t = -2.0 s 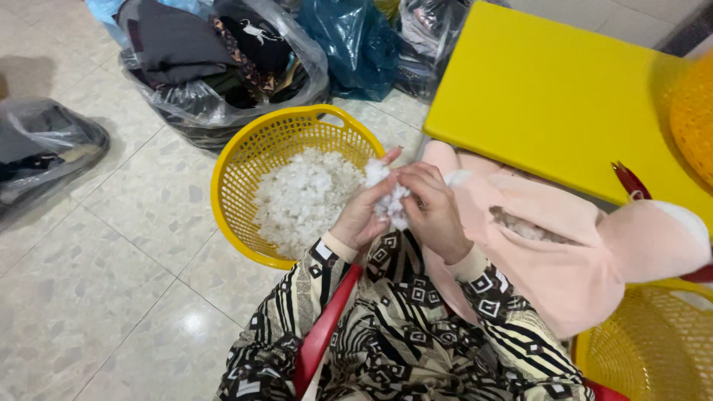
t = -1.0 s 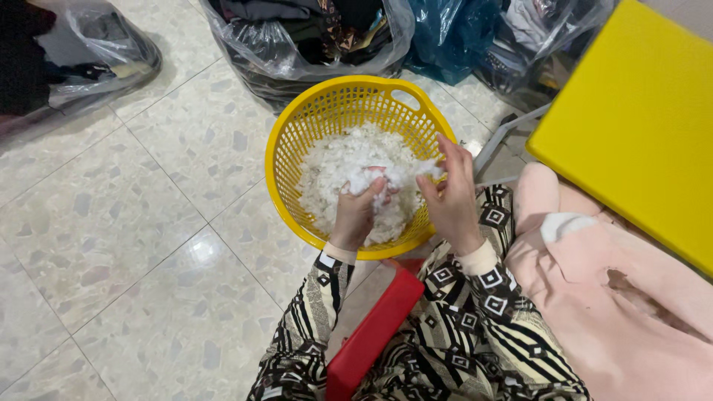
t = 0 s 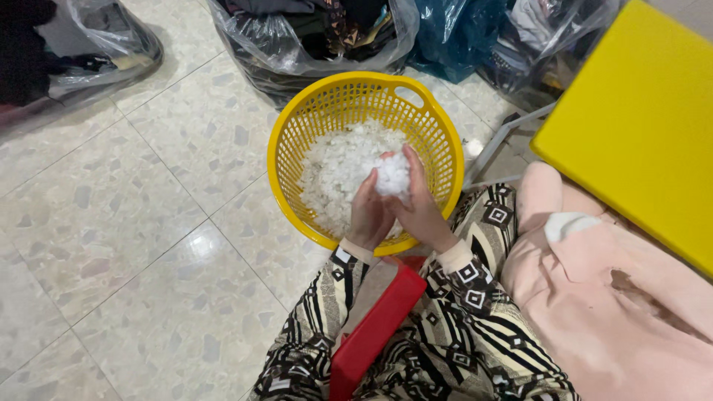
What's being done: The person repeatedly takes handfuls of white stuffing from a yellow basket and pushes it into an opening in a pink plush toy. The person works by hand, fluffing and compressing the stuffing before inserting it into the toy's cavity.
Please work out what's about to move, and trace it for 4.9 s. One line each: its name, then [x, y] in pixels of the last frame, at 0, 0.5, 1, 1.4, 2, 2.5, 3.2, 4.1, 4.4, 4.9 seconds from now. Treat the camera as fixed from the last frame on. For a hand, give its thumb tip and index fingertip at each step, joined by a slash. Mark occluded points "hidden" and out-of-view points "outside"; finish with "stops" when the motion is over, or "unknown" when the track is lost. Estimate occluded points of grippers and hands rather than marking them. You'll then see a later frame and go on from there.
clump of white stuffing: [391, 175] [402, 186] [424, 199] [419, 201] [433, 207] [435, 206] [422, 192] [389, 198] [398, 193] [385, 205]
left hand: [370, 171]/[393, 156] [393, 180]/[395, 176] [351, 151]/[340, 140] [391, 173]/[389, 169] [409, 187]/[408, 185] [387, 161]/[374, 136] [412, 196]/[413, 191] [391, 201]/[394, 191] [407, 211]/[388, 166] [383, 200]/[387, 188]
right hand: [385, 195]/[405, 149] [396, 198]/[405, 174] [420, 215]/[421, 188] [413, 209]/[414, 195] [425, 206]/[424, 194] [428, 202]/[431, 189] [439, 189]/[424, 172] [445, 159]/[444, 145] [404, 194]/[405, 175] [455, 148]/[454, 147]

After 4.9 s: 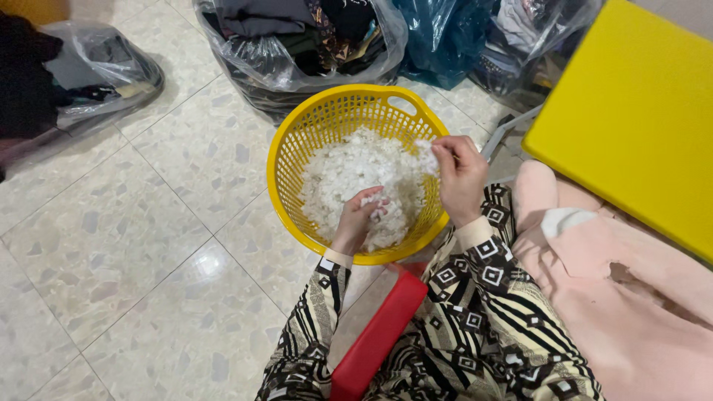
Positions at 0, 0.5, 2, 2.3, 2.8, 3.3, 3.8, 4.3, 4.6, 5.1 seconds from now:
pink plush toy: [628, 305] [628, 305] [635, 281] [641, 283] [653, 290] stops
clump of white stuffing: hidden hidden [655, 235] [676, 249] outside [432, 188] [406, 190] [393, 179] [399, 174] hidden
left hand: [376, 200]/[381, 188] [359, 173]/[321, 142] [604, 204]/[638, 198] [624, 219]/[652, 211] [678, 222]/outside [421, 185]/[427, 178] [403, 200]/[399, 192] [387, 180]/[384, 177] [378, 182]/[372, 182] [426, 176]/[425, 165]
right hand: [437, 142]/[436, 141] [444, 202]/[451, 162] [678, 259]/[693, 234] outside/[708, 246] outside [530, 184]/[528, 179] [416, 174]/[413, 171] [401, 184]/[400, 169] [420, 168]/[423, 164] [543, 248]/[549, 225]

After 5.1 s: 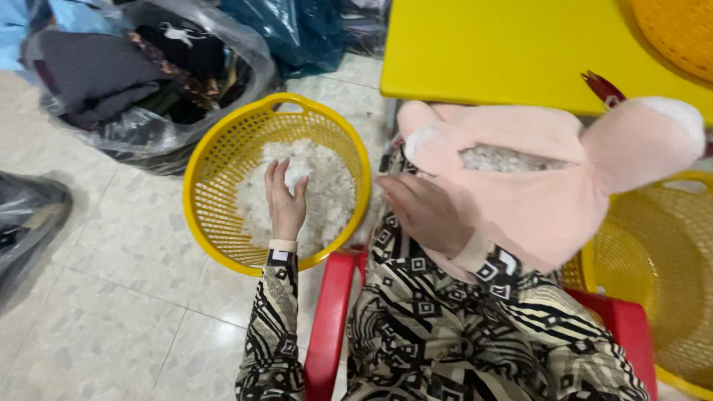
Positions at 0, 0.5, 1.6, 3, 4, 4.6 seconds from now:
pink plush toy: [521, 184] [508, 193] [519, 188] [521, 189] [506, 194] [506, 194]
clump of white stuffing: hidden hidden hidden [525, 156] [530, 121] [490, 150]
left hand: [300, 180]/[293, 171] [488, 206]/[497, 182] [560, 193]/[558, 167] [530, 176]/[512, 132] [522, 114]/[537, 96] [475, 146]/[479, 111]
right hand: [388, 200]/[381, 179] [542, 216]/[528, 192] [562, 216]/[568, 212] [545, 152]/[536, 146] [563, 114]/[548, 91] [507, 144]/[493, 123]

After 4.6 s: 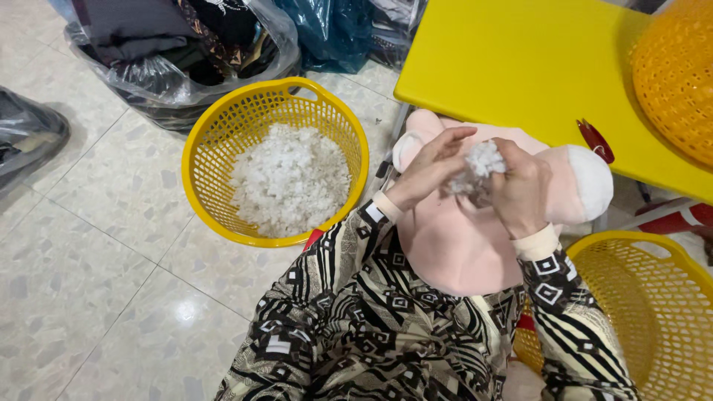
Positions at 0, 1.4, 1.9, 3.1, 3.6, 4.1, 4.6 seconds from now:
clump of white stuffing: [482, 163] [253, 169] [290, 164] [284, 164] [306, 173] [312, 173] [324, 178]
left hand: [470, 157]/[481, 125] [237, 146]/[254, 135] [269, 154]/[274, 144] [251, 164]/[270, 144] [229, 144]/[225, 142] [296, 173]/[296, 171] [253, 148]/[228, 135]
right hand: [499, 160]/[491, 138] [258, 180]/[230, 132] [294, 149]/[289, 140] [280, 178]/[285, 157] [313, 185]/[318, 179] [311, 184]/[311, 176] [318, 185]/[320, 179]

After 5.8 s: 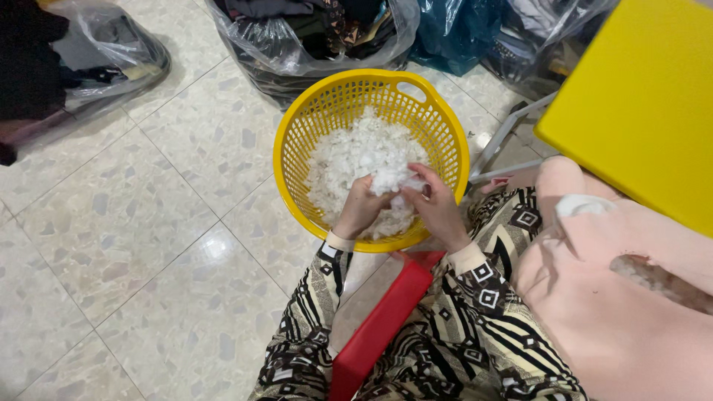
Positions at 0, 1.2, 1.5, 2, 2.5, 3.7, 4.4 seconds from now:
clump of white stuffing: [393, 183] [352, 175] [375, 175] [372, 179] [385, 184] [412, 185] [408, 197]
left hand: [396, 192]/[397, 181] [365, 182]/[362, 171] [380, 193]/[387, 188] [386, 193]/[384, 182] [381, 197]/[387, 192] [355, 154]/[341, 127] [360, 168]/[340, 137]
right hand: [409, 188]/[408, 172] [421, 161]/[434, 135] [387, 181]/[386, 163] [387, 177]/[386, 146] [431, 136]/[434, 134] [414, 195]/[408, 182] [398, 207]/[397, 194]

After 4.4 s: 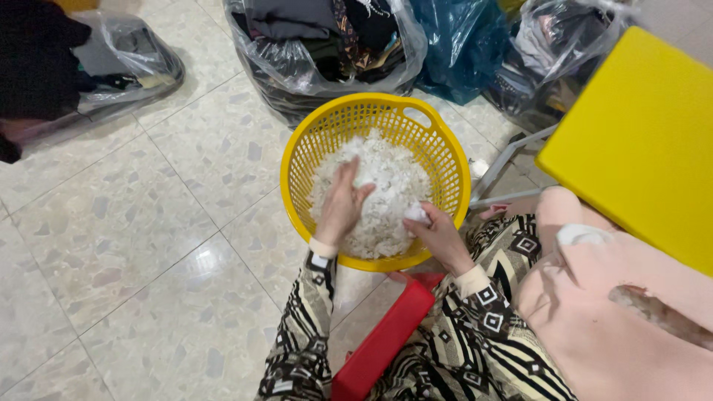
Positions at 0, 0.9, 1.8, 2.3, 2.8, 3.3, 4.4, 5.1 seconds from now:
pink plush toy: [631, 323] [631, 323] [631, 323] [631, 315] [620, 309] [633, 314] [647, 331] [647, 331]
clump of white stuffing: hidden hidden hidden hidden hidden [610, 306] [641, 255] [451, 192]
left hand: [375, 182]/[357, 152] [413, 203]/[413, 199] [636, 309]/[653, 297] [610, 326]/[622, 317] [593, 326]/[611, 297] [606, 329]/[636, 274] [552, 198]/[621, 204] [434, 190]/[440, 169]
right hand: [407, 223]/[406, 211] [426, 219]/[420, 208] outside [679, 347]/[710, 322] [633, 336]/[655, 329] [642, 307]/[635, 298] [649, 243]/[662, 226] [442, 201]/[443, 179]

